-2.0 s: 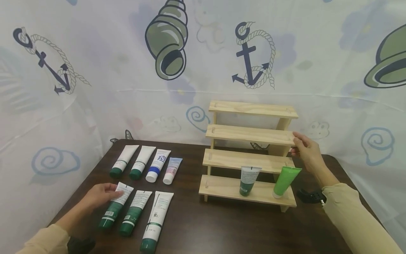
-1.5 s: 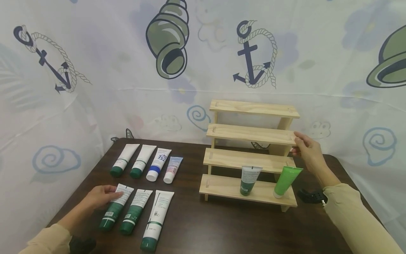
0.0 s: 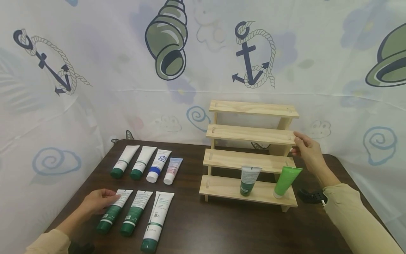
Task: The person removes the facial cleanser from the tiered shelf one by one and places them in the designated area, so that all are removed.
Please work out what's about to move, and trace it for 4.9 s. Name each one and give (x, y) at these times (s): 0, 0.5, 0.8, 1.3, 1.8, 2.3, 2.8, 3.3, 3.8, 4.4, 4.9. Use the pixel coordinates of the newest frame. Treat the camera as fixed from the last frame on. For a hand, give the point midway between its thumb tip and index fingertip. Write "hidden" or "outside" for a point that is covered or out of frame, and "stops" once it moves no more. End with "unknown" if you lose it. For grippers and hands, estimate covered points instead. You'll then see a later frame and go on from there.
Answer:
white and dark green cleanser tube: (249, 181) (249, 181) (249, 181) (249, 181) (249, 181) (249, 181) (249, 181) (249, 181) (249, 181) (240, 180) (215, 178)
left hand: (113, 196) (112, 183) (131, 175) (175, 172) (216, 173) (231, 172) (239, 171) (243, 173) (243, 173) (234, 172) (209, 168)

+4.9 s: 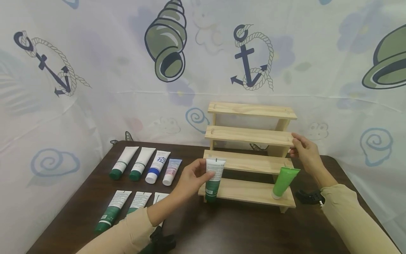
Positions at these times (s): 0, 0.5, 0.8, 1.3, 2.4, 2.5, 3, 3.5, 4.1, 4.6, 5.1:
white and dark green cleanser tube: (214, 179) (182, 180) (163, 182) (139, 186) (101, 195) (99, 196) (93, 202) (92, 205) (86, 208) stops
left hand: (208, 169) (178, 167) (158, 167) (136, 169) (100, 181) (99, 182) (93, 188) (93, 192) (90, 192) (89, 193) (89, 188)

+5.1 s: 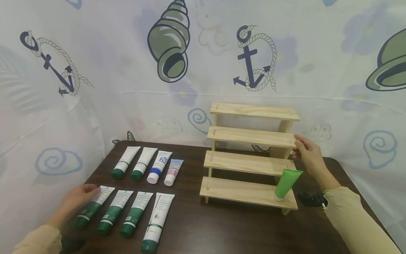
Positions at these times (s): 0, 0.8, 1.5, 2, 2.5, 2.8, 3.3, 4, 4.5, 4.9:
left hand: (93, 187) (144, 161) (191, 161) (220, 164) (241, 170) (252, 173) (267, 175) (278, 176) (281, 176) (282, 177)

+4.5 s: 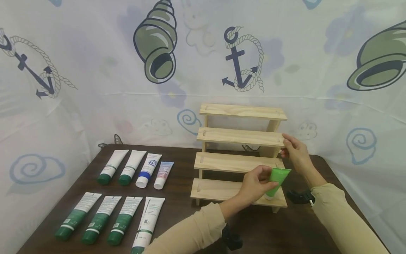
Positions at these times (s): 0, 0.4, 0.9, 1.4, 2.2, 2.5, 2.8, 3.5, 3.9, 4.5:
lime green cleanser tube: (277, 183) (276, 183) (266, 182) (247, 183) (195, 186) (176, 187) (152, 188) (95, 197) (73, 200) (58, 209)
left hand: (270, 177) (271, 178) (261, 176) (242, 176) (193, 176) (174, 176) (149, 176) (93, 184) (72, 186) (57, 193)

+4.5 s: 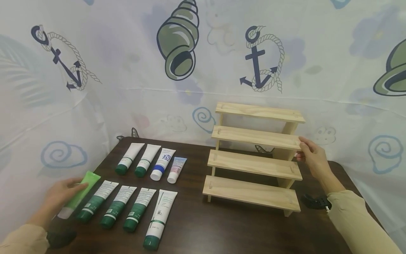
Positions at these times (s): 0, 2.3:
right hand: (296, 139) (305, 141)

